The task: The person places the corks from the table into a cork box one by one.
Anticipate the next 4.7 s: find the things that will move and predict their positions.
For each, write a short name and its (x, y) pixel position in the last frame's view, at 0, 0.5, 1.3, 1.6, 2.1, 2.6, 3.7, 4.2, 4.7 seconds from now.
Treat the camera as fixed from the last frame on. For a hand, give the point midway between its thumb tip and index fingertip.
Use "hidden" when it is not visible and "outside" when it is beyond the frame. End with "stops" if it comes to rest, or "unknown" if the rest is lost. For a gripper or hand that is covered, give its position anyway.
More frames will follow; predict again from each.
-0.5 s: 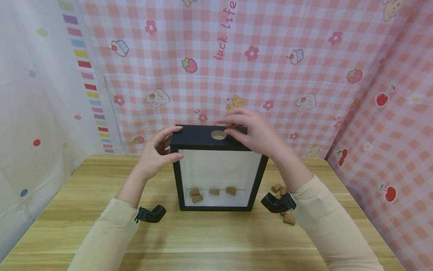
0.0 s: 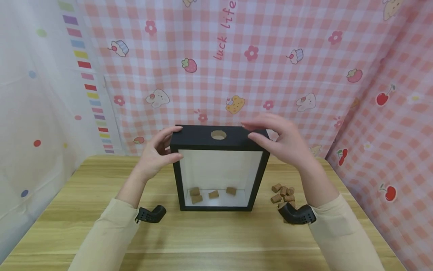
brown cork: (289, 219) (289, 219) (289, 219) (289, 219) (289, 219) (289, 218) (295, 205) (294, 176) (292, 151)
right hand: (245, 132) (275, 150) (288, 189) (287, 200) (285, 210) (286, 214) (292, 201) (293, 175) (292, 151)

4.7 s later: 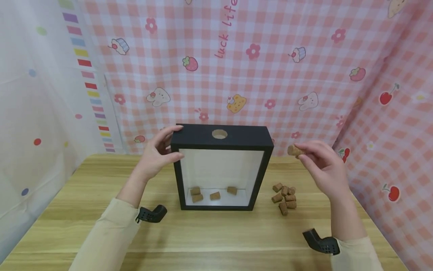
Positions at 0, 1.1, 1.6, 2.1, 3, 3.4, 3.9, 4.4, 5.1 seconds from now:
brown cork: (294, 151) (232, 132) (224, 129) (217, 192) stops
right hand: (293, 151) (233, 131) (223, 127) (222, 128) (271, 139) (288, 154) (295, 174) (294, 181) (290, 184)

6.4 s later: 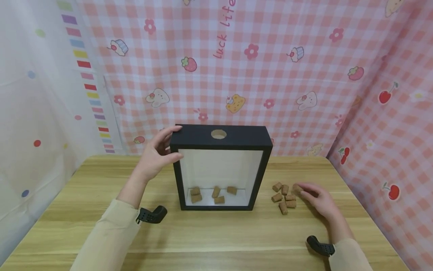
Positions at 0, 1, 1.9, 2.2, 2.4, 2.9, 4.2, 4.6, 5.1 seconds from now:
brown cork: (297, 188) (302, 170) (287, 128) (273, 122) (258, 123) (228, 130) (222, 195) stops
right hand: (294, 185) (299, 169) (286, 130) (273, 123) (259, 124) (229, 129) (254, 126) (279, 139) (295, 161)

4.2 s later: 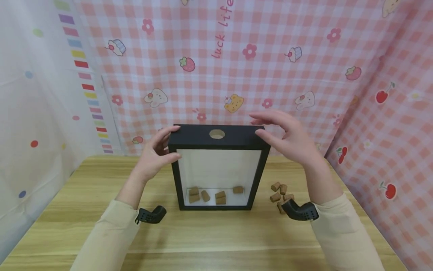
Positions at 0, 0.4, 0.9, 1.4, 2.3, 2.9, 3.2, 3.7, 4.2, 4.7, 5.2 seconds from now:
brown cork: (289, 196) (289, 196) (289, 196) (289, 196) (289, 196) (289, 197) (291, 197) (293, 196) (299, 193) (300, 184) (293, 165)
right hand: (252, 126) (277, 139) (293, 161) (293, 179) (288, 191) (287, 192) unknown

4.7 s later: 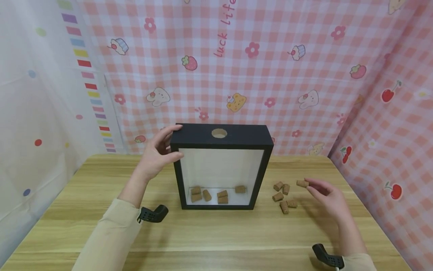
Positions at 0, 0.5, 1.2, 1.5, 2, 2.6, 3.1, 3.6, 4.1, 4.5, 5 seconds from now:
brown cork: (302, 184) (295, 165) (289, 131) (267, 126) (238, 126) (222, 129) (212, 191) stops
right hand: (301, 181) (296, 163) (290, 132) (270, 127) (240, 124) (222, 125) (218, 129) (240, 128) (273, 137) (287, 155) (292, 176)

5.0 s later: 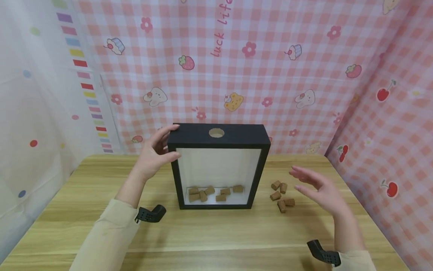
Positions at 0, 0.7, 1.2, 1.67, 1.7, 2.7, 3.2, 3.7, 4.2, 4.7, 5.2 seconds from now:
brown cork: (290, 202) (290, 202) (290, 202) (290, 202) (290, 202) (296, 189) (289, 164) (284, 132) (258, 128) (233, 129) (221, 127)
right hand: (289, 175) (287, 190) (286, 196) (284, 198) (285, 198) (293, 187) (289, 164) (285, 135) (260, 129) (236, 129) (222, 125)

